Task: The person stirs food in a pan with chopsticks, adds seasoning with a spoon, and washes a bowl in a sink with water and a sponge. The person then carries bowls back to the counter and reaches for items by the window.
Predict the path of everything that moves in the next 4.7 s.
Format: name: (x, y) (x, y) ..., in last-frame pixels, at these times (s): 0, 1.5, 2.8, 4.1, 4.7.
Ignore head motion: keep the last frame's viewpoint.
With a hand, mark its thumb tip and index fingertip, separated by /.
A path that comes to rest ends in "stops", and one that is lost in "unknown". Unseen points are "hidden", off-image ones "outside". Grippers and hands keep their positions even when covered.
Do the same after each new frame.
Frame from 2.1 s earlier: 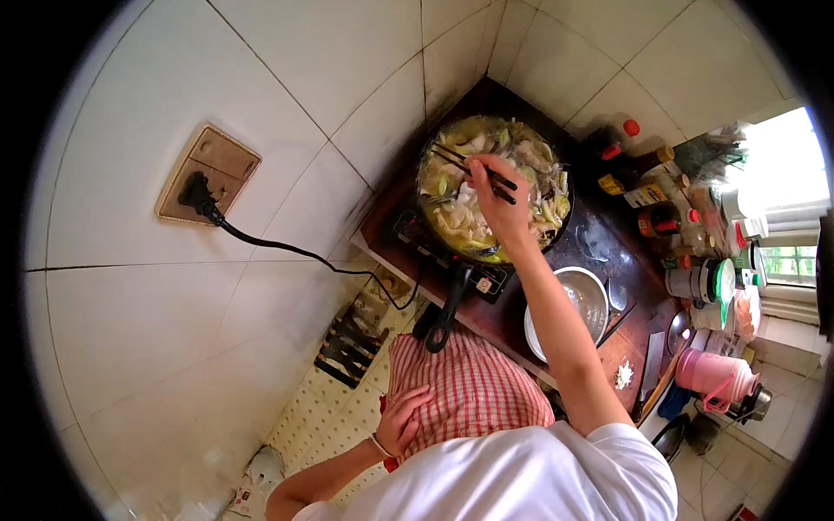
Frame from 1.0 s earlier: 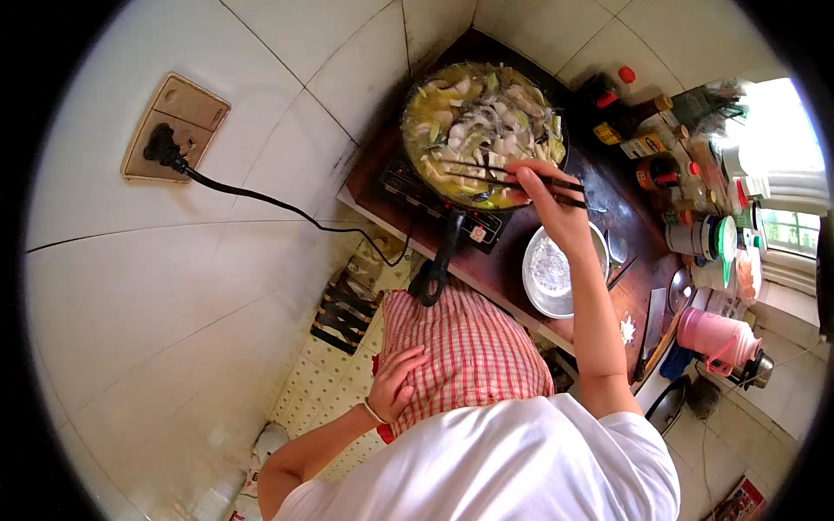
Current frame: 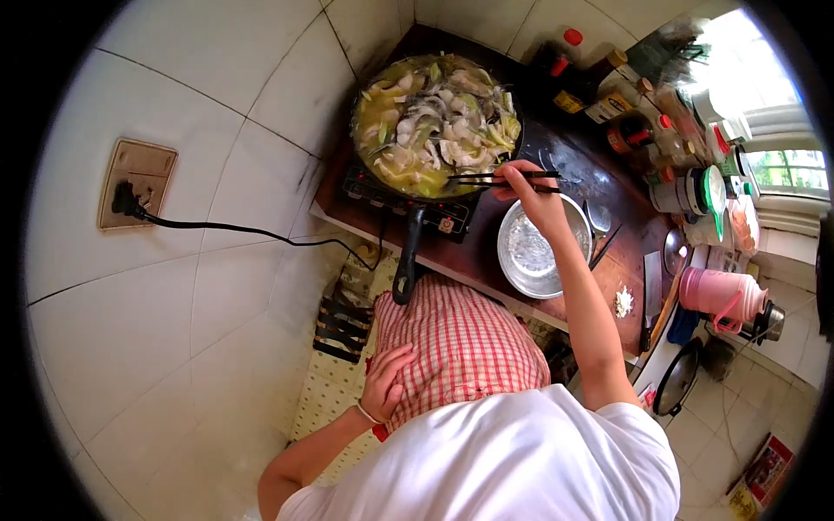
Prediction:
black chopsticks: (506, 181) (546, 189) (570, 196) (498, 181) (519, 170)
right hand: (509, 170)/(498, 173) (542, 176)/(533, 183) (565, 184)/(558, 189) (498, 187)/(497, 180) (519, 172)/(523, 162)

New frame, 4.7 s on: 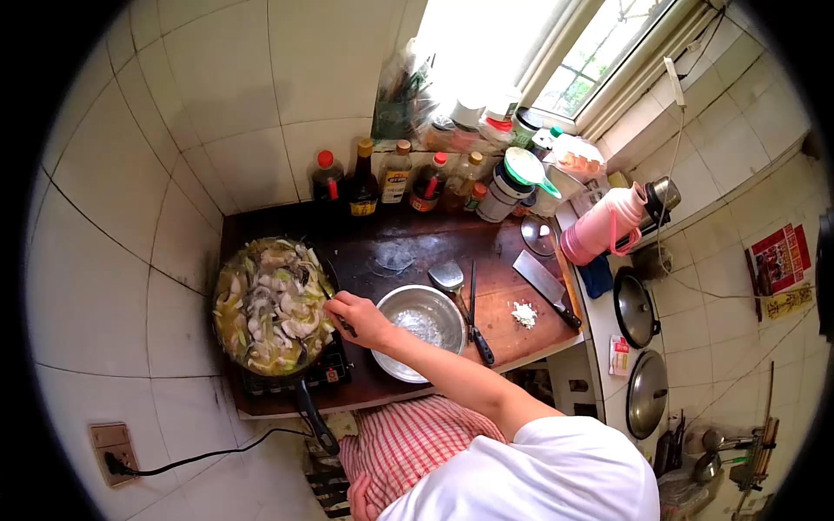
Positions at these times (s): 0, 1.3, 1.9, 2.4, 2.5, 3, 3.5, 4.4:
black chopsticks: (334, 314) (284, 272) (251, 274) (245, 301) (245, 299) (287, 337) (494, 306) (495, 297)
stainless steel bowl: (418, 332) (418, 332) (418, 332) (418, 332) (418, 332) (418, 332) (414, 325) (471, 366)
right hand: (335, 315)/(331, 307) (282, 273)/(277, 268) (253, 274)/(247, 271) (241, 301)/(236, 297) (236, 300)/(232, 296) (287, 335)/(281, 329) (491, 312)/(488, 306) (515, 402)/(518, 405)

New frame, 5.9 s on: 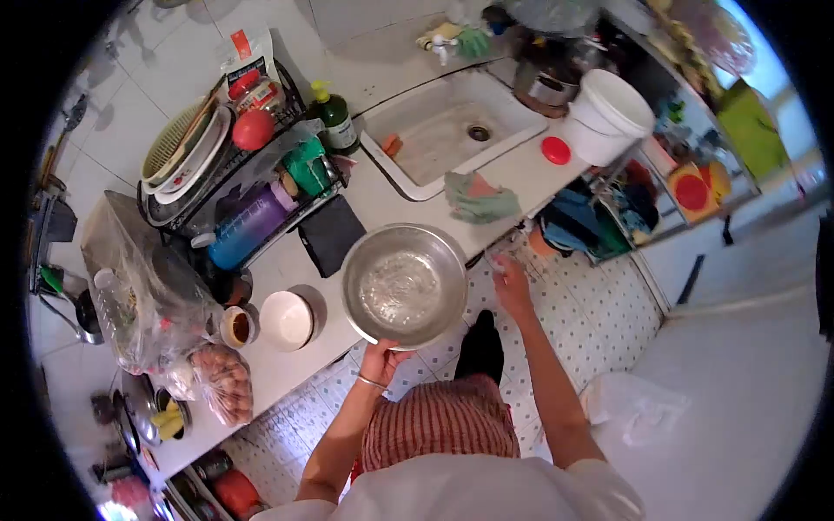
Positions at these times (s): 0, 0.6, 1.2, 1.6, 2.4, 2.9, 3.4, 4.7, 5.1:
stainless steel bowl: (404, 287) (401, 209) (416, 202) (406, 107) (372, 78) (444, 75) (466, 68) (453, 89) (438, 89)
yellow sponge cloth: (446, 31) (446, 31) (438, 30) (385, 28) (309, 85) (439, 99) (448, 90) (444, 88) (443, 122)
left hand: (393, 340)/(400, 327) (413, 267)/(409, 263) (434, 257)/(429, 255) (407, 158)/(410, 157) (369, 116)/(376, 116) (436, 113)/(440, 114) (457, 108)/(459, 109) (448, 123)/(440, 122) (433, 122)/(418, 114)
right hand: (494, 277)/(494, 260) (479, 147)/(474, 133) (445, 32)/(432, 23) (391, 25)/(380, 19) (329, 72)/(317, 72) (449, 48)/(446, 40) (456, 102)/(446, 97) (435, 95)/(440, 88) (441, 124)/(435, 120)

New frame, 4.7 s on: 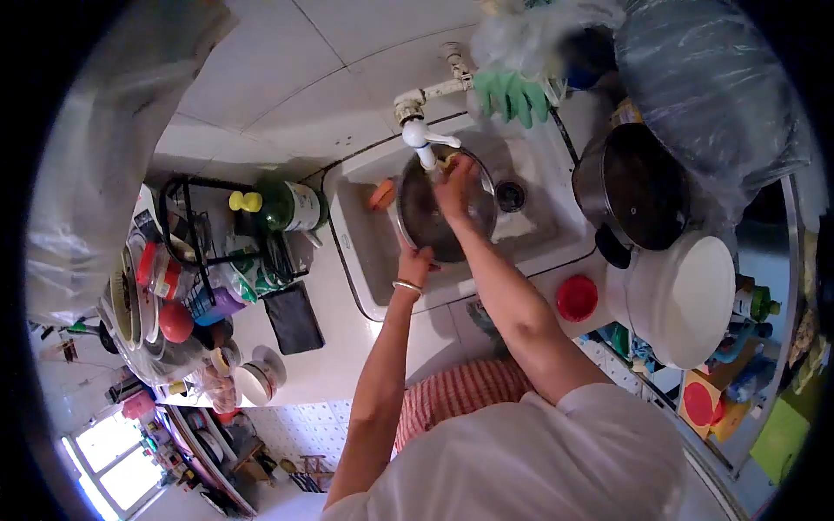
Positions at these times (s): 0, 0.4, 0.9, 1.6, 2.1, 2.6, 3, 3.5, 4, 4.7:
stainless steel bowl: (444, 203) (423, 193) (432, 202) (454, 181) (466, 189) (456, 193) (455, 177) (475, 179) (445, 197) (447, 199)
yellow sponge cloth: (450, 165) (429, 227) (463, 197) (456, 227) (452, 228) (479, 214) (483, 223) (463, 204) (467, 218) (404, 196)
left hand: (426, 247)/(423, 232) (405, 242)/(394, 213) (410, 238)/(384, 201) (426, 212)/(405, 186) (436, 193)/(426, 181) (427, 198)/(420, 180) (441, 187)/(435, 173) (436, 184)/(432, 171) (410, 202)/(415, 202) (420, 234)/(401, 204)
right hand: (434, 172)/(446, 160) (427, 228)/(422, 216) (444, 207)/(443, 200) (445, 229)/(445, 218) (448, 232)/(444, 215) (468, 240)/(458, 221) (468, 229)/(462, 215) (459, 229)/(456, 212) (464, 238)/(449, 225) (410, 207)/(412, 181)

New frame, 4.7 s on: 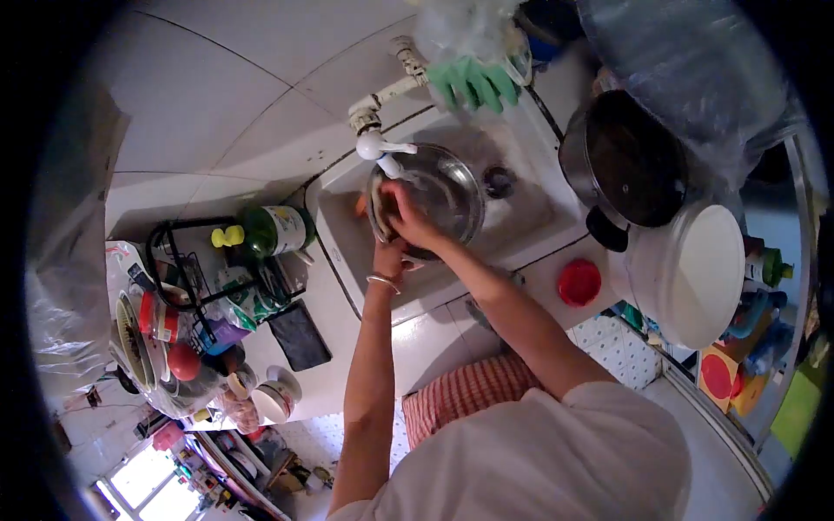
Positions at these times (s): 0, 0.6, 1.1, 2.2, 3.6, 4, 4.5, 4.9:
stainless steel bowl: (427, 199) (442, 174) (451, 168) (352, 212) (457, 192) (460, 180) (455, 206) (366, 213)
yellow sponge cloth: (380, 204) (435, 227) (462, 202) (411, 184) (372, 92) (398, 86) stops
left hand: (404, 240)/(382, 212) (416, 219)/(390, 184) (425, 197)/(410, 160) (352, 252)/(317, 229) (403, 202)/(404, 215) (429, 216)/(422, 203) (425, 242)/(428, 237) (358, 243)/(328, 225)
right hand: (389, 214)/(387, 188) (437, 221)/(435, 221) (458, 195)/(455, 206) (418, 172)/(411, 172) (402, 81)/(365, 62) (460, 138)/(442, 94) (494, 201)/(499, 179) (397, 159)/(391, 165)

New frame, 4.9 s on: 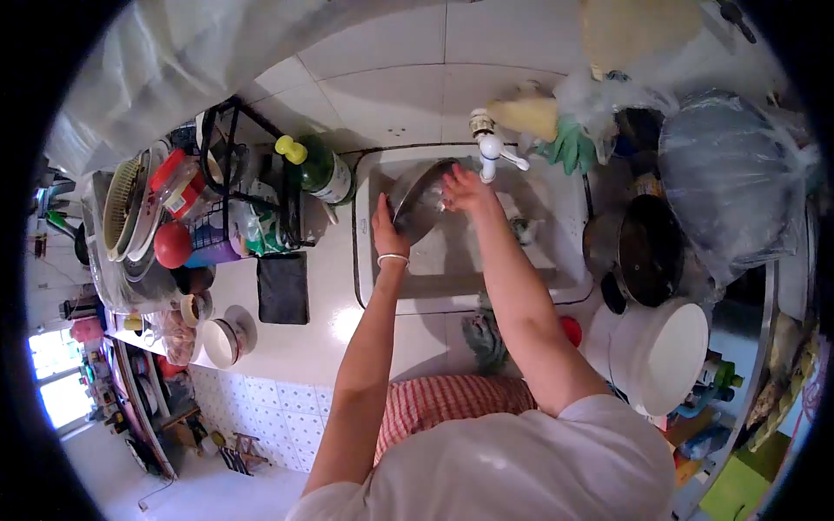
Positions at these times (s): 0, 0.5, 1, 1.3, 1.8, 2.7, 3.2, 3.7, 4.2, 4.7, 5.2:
stainless steel bowl: (421, 201) (435, 193) (493, 193) (466, 225) (463, 220) (450, 241) (434, 244) (420, 252) (158, 281) (124, 207) (142, 232)
pale green colander stacked with white basin and wooden utensils: (125, 206) (125, 206) (125, 206) (125, 206) (125, 206) (125, 206) (124, 205) (127, 193) (109, 198) (82, 210) (115, 200)
left hand: (399, 224)/(383, 194) (416, 211)/(395, 179) (463, 190)/(450, 156) (434, 244)/(428, 235) (428, 228)/(430, 211) (157, 273)/(163, 271) (119, 242)/(124, 238) (116, 226)/(123, 221) (99, 232)/(107, 226) (74, 243)/(82, 237) (103, 230)/(109, 226)
right hand: (464, 171)/(457, 173) (481, 166)/(478, 165) (543, 166)/(533, 148) (530, 178)/(530, 153) (501, 227)/(509, 183) (503, 267)/(500, 241) (468, 285)/(478, 265) (445, 300)/(455, 287) (182, 321)/(207, 320) (134, 200)/(139, 198) (179, 271)/(188, 227)

